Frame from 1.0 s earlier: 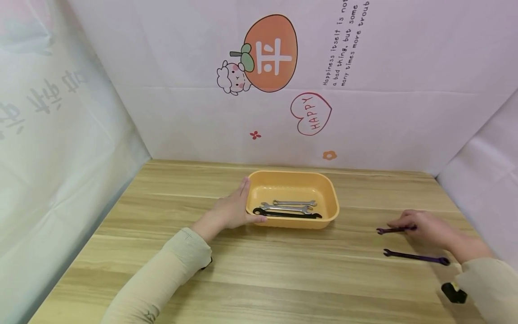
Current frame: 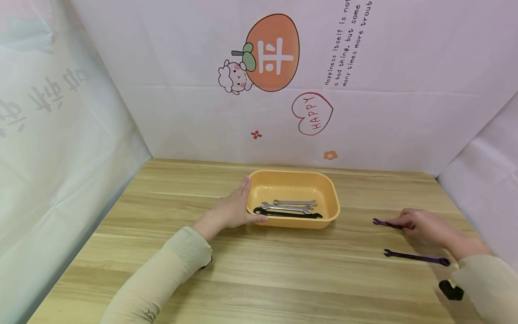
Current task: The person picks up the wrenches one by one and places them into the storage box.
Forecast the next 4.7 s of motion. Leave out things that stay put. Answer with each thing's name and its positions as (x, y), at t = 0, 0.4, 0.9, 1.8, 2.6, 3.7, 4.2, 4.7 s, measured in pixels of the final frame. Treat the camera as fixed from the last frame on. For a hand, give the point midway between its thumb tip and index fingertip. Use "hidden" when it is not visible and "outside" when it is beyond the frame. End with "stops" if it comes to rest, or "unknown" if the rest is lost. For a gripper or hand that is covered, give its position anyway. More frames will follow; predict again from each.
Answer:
small purple wrench: (393, 225) (392, 225) (392, 222) (387, 215) (382, 204) (364, 194) (356, 194) (349, 191)
right hand: (400, 226) (399, 225) (399, 224) (395, 218) (389, 206) (371, 195) (363, 195) (356, 192)

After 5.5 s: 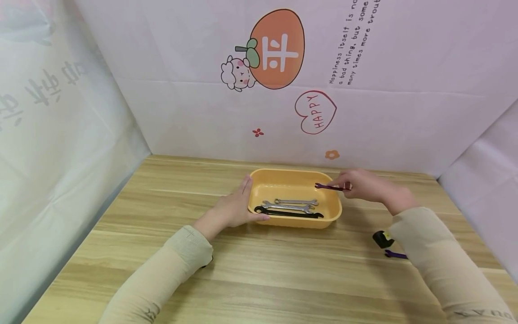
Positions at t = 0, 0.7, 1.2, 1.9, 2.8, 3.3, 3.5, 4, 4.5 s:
small purple wrench: (333, 187) (317, 186) (308, 186) (295, 187) (279, 192) (276, 194) (275, 195) (273, 196) (271, 197)
right hand: (342, 189) (326, 189) (317, 188) (305, 189) (287, 195) (281, 198) stops

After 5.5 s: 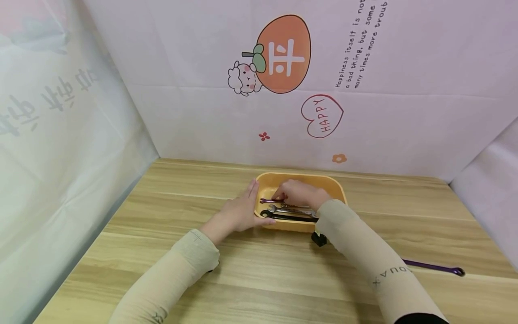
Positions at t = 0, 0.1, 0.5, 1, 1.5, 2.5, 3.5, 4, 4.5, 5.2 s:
right hand: (283, 200) (283, 200) (283, 199) (284, 199) (287, 198) (306, 201) (338, 205) (355, 212) (369, 222) (387, 237)

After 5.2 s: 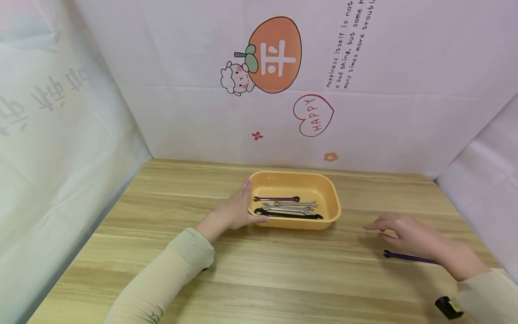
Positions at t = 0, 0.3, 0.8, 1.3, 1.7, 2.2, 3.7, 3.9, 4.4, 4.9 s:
longer dark purple wrench: (416, 258) (416, 258) (416, 258) (416, 258) (416, 256) (414, 255) (403, 240) (401, 236) (394, 227) (386, 220)
right hand: (376, 232) (385, 238) (398, 247) (409, 251) (408, 254) (408, 253) (404, 243) (404, 239) (397, 230) (393, 221)

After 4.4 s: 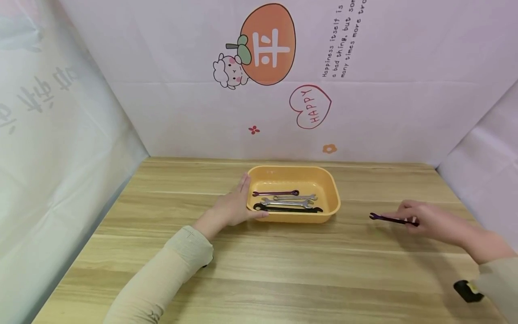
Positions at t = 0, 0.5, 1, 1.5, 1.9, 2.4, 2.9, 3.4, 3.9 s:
longer dark purple wrench: (394, 220) (386, 213) (376, 207) (359, 195) (346, 190) (333, 189) (321, 189) (309, 189) (297, 188)
right hand: (398, 222) (394, 213) (383, 208) (365, 197) (351, 192) (339, 190) (329, 190) (318, 190) (307, 190)

